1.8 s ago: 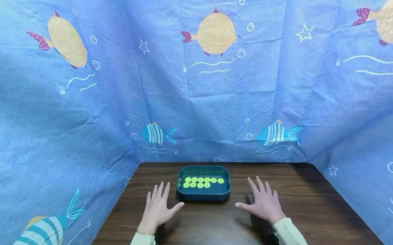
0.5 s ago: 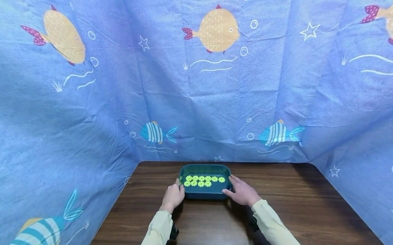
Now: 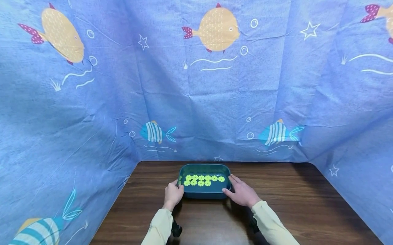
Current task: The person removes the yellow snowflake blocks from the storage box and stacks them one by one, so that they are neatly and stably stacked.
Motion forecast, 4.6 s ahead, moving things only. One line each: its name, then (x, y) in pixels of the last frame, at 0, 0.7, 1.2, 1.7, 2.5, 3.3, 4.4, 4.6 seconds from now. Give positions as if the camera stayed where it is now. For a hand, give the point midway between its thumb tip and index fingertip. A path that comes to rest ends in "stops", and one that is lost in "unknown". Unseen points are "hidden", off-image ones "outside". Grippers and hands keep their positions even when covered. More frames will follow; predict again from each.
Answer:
yellow snowflake block: (208, 183) (208, 183) (207, 183) (208, 183) (209, 183) (208, 183) (237, 167) (247, 177)
right hand: (227, 185) (222, 182) (210, 186) (211, 189) (211, 186) (210, 185) (239, 168) (250, 178)

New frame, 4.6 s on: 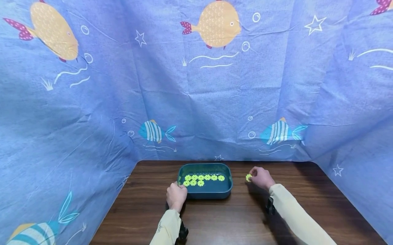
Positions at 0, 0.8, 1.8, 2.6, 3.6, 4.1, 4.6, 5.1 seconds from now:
yellow snowflake block: (249, 178) (253, 190) stops
yellow snowflake block: (201, 183) (201, 183) (201, 183) (201, 183) (202, 182) (212, 184) (213, 184) (213, 187)
right hand: (251, 178) (256, 191) (256, 193) (245, 177) (203, 186) (215, 186) (217, 185) (215, 188)

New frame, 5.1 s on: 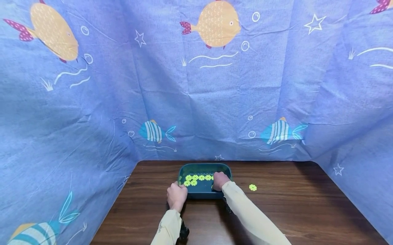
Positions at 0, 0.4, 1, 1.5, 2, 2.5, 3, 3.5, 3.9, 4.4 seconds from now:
yellow snowflake block: (213, 186) (213, 187) (212, 174) (240, 166) (251, 183) (252, 186) stops
right hand: (215, 188) (214, 189) (214, 174) (243, 165) (255, 183) (258, 186) stops

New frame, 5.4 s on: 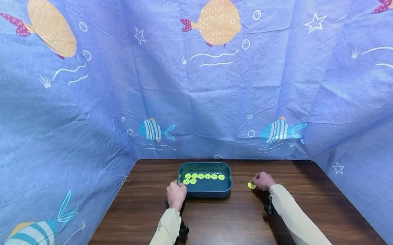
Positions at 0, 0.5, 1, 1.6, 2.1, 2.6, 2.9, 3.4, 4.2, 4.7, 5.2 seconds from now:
yellow snowflake block: (193, 181) (193, 181) (193, 181) (194, 182) (206, 182) (208, 183) (209, 185) (210, 186) (236, 167) (251, 179) (251, 182)
right hand: (255, 185) (238, 170) (198, 176) (195, 185) (206, 186) (211, 185) (212, 187) (213, 185) (238, 166) (255, 179) (256, 183)

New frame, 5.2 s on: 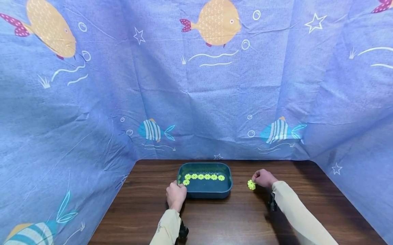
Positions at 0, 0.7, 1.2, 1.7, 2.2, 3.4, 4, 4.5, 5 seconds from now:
right hand: (256, 183) (256, 184) (256, 186) (256, 186) (256, 186) (220, 167) (215, 186) (212, 186) (210, 185)

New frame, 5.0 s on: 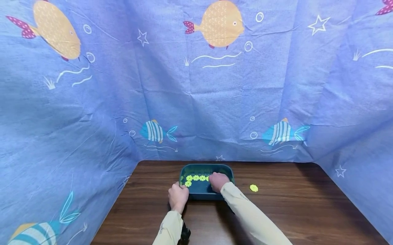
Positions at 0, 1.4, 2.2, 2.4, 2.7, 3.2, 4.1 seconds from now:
yellow snowflake block: hidden (218, 167) (251, 180) (252, 182) (253, 184) stops
right hand: (213, 187) (219, 169) (256, 181) (256, 182) (257, 184) (259, 187) (255, 188)

